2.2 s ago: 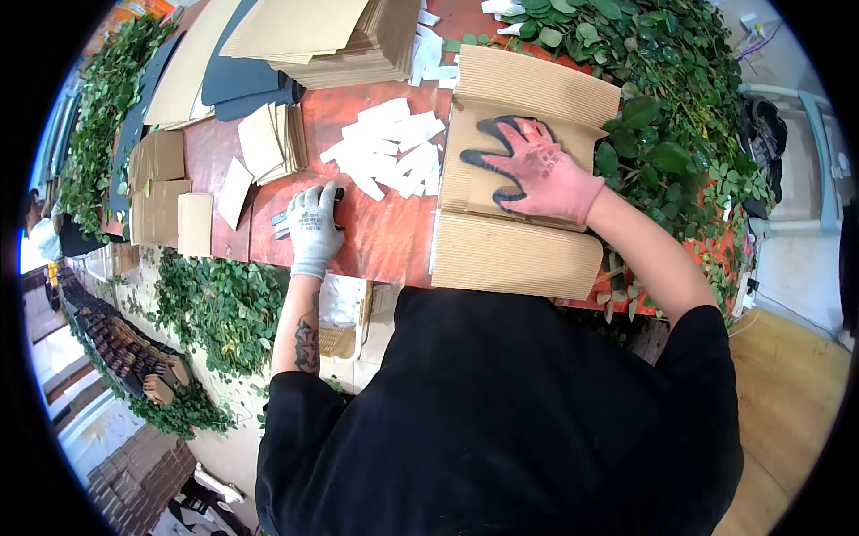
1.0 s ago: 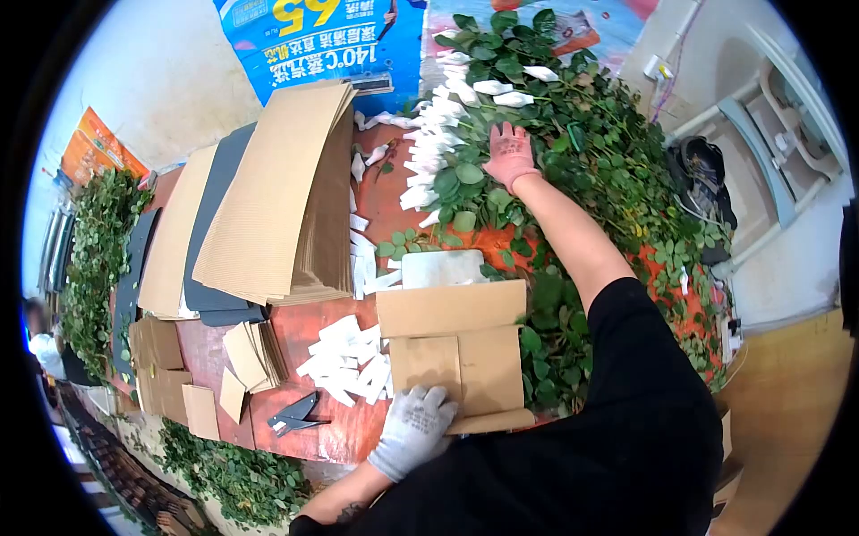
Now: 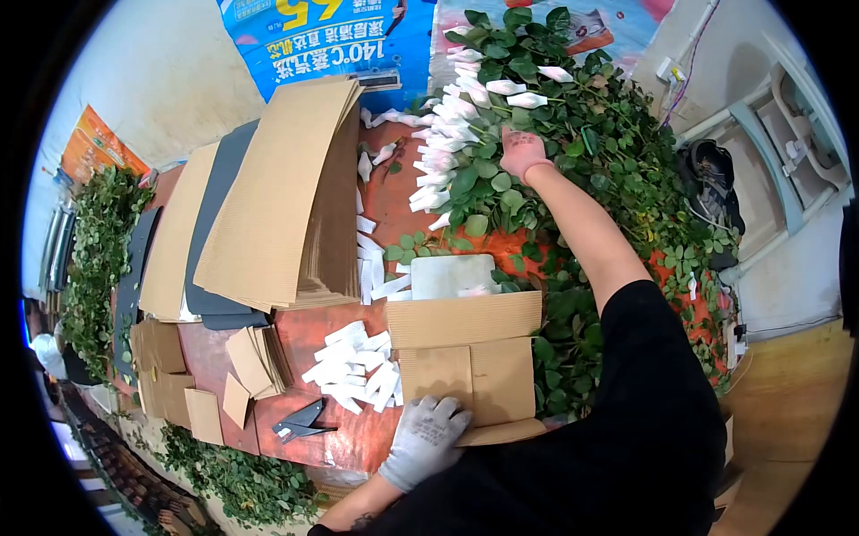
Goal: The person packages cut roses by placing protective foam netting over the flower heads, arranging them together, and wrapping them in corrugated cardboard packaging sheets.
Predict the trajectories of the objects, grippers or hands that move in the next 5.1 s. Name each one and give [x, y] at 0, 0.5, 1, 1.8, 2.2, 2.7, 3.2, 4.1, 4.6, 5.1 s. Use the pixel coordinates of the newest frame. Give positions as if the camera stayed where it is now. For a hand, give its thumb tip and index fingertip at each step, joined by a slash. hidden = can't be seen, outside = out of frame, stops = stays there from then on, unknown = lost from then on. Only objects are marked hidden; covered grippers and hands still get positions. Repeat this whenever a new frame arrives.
bunch of pink roses: [550, 127] [609, 118] [544, 131] [543, 98] [576, 120] [589, 135] [677, 129] [734, 177] [747, 190] hidden
left hand: [461, 439]/[466, 416] [477, 409]/[483, 372] [484, 423]/[486, 399] [482, 421]/[486, 395] [567, 173]/[520, 140] [580, 118]/[579, 109] [589, 126]/[578, 106] [763, 167]/[748, 128] [773, 240]/[786, 183] [481, 460]/[495, 408]
right hand: [508, 154]/[508, 131] [604, 130]/[615, 107] [492, 152]/[504, 118] [549, 111]/[552, 87] [585, 143]/[593, 95] [635, 154]/[645, 91] [680, 126]/[687, 94] [731, 185]/[739, 143] [745, 175]/[766, 159] unknown

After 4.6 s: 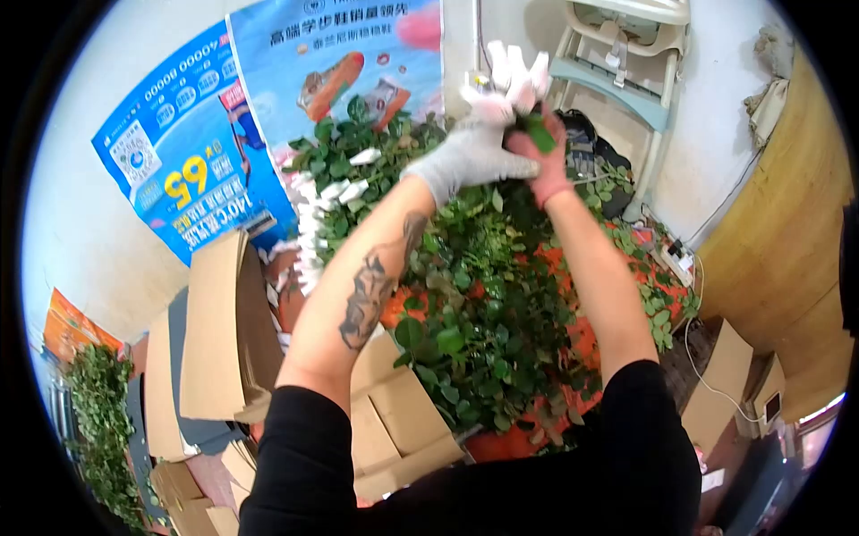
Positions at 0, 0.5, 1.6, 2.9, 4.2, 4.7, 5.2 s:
bunch of pink roses: [517, 141] [723, 102] [409, 390] [401, 417] stops
white foam net sleeve: hidden hidden [375, 456] [359, 464] [370, 462] [308, 489] [308, 489]
white foam net sleeve: hidden hidden [376, 433] [359, 435] [359, 435] [359, 435] [360, 449]
left hand: [528, 164]/[519, 105] [365, 465]/[362, 423] [343, 494]/[338, 471] [349, 448]/[345, 433] [350, 471]/[349, 468] [371, 482]/[370, 464] [370, 484]/[375, 465]
right hand: [500, 133]/[520, 100] [791, 106]/[783, 85] [407, 434]/[379, 393] [394, 408]/[365, 395] [399, 452]/[377, 442] [384, 456]/[362, 446] [389, 443]/[368, 431]

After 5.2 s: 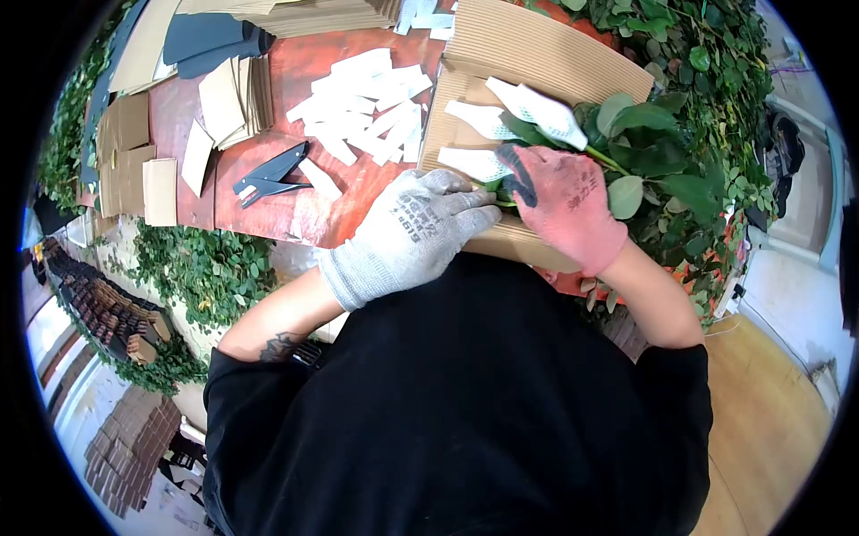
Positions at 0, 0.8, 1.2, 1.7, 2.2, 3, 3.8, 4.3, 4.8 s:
white foam net sleeve: [472, 163] [465, 163] [417, 201] [367, 244] stops
white foam net sleeve: [481, 119] [481, 119] [481, 119] [484, 120] [488, 139] hidden hidden hidden hidden
white foam net sleeve: [506, 95] [506, 95] [506, 95] [506, 95] [506, 95] [523, 101] [495, 113] hidden hidden
left hand: [460, 233]/[492, 210] [429, 153]/[432, 145] [485, 231]/[501, 177] [487, 234]/[490, 184] [457, 139]/[466, 116] [493, 212]/[503, 159] [461, 115]/[470, 95] [355, 82]/[358, 64] [436, 182]/[449, 120]
right hand: [522, 188]/[515, 151] [531, 192]/[519, 157] [530, 190]/[516, 162] [532, 169]/[529, 129] [536, 170]/[524, 141] [550, 155]/[560, 120] [537, 143]/[522, 107] [544, 137]/[525, 109] [539, 145]/[526, 106]

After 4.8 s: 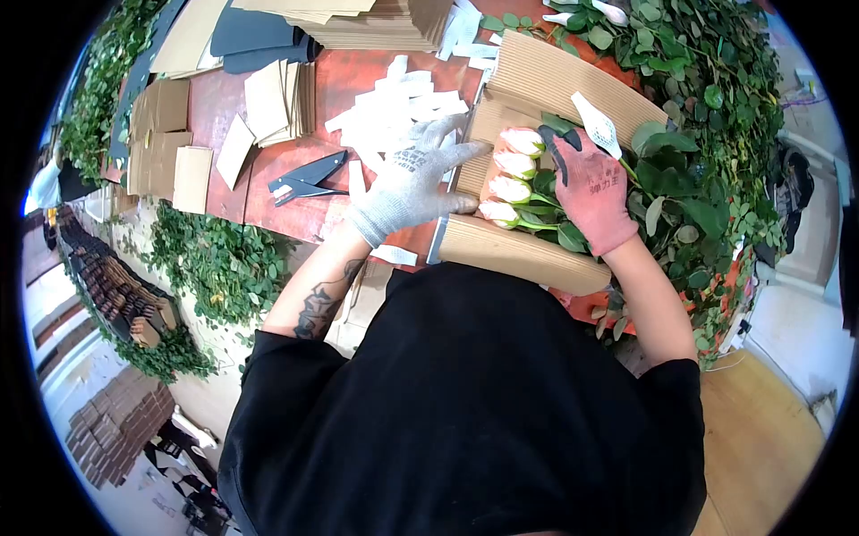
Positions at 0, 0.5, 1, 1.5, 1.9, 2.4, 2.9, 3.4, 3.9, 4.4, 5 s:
single long-stemmed rose: [636, 174] [636, 174] [636, 174] [657, 184] [815, 339] [841, 292] [603, 149] [615, 147] [617, 143] [604, 157] [604, 157]
white foam net sleeve: [597, 126] [597, 126] [597, 126] [589, 138] hidden [843, 235] [525, 120] [536, 120] hidden hidden hidden
left hand: [468, 200]/[485, 145] [470, 199]/[491, 141] [526, 201]/[540, 159] [512, 208]/[521, 155] [517, 214]/[529, 156] [522, 210]/[531, 165] [522, 214]/[526, 165] [510, 136]/[522, 116] [423, 104]/[436, 89] [529, 182]/[554, 139] [512, 191]/[546, 134]
right hand: [563, 174]/[554, 137] [565, 172]/[554, 141] [562, 175]/[555, 146] [633, 177]/[629, 154] [832, 343]/[840, 339] unknown

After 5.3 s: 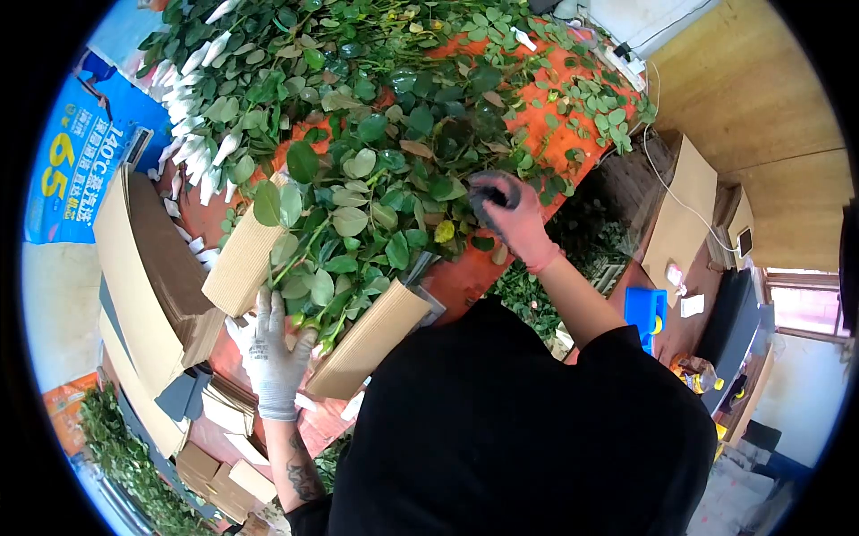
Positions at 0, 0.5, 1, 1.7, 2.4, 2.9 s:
right hand: [482, 199]/[475, 175] [467, 203]/[448, 181] [471, 212]/[459, 190] [390, 195]/[376, 170] [368, 170]/[365, 167] [464, 183]/[448, 161]

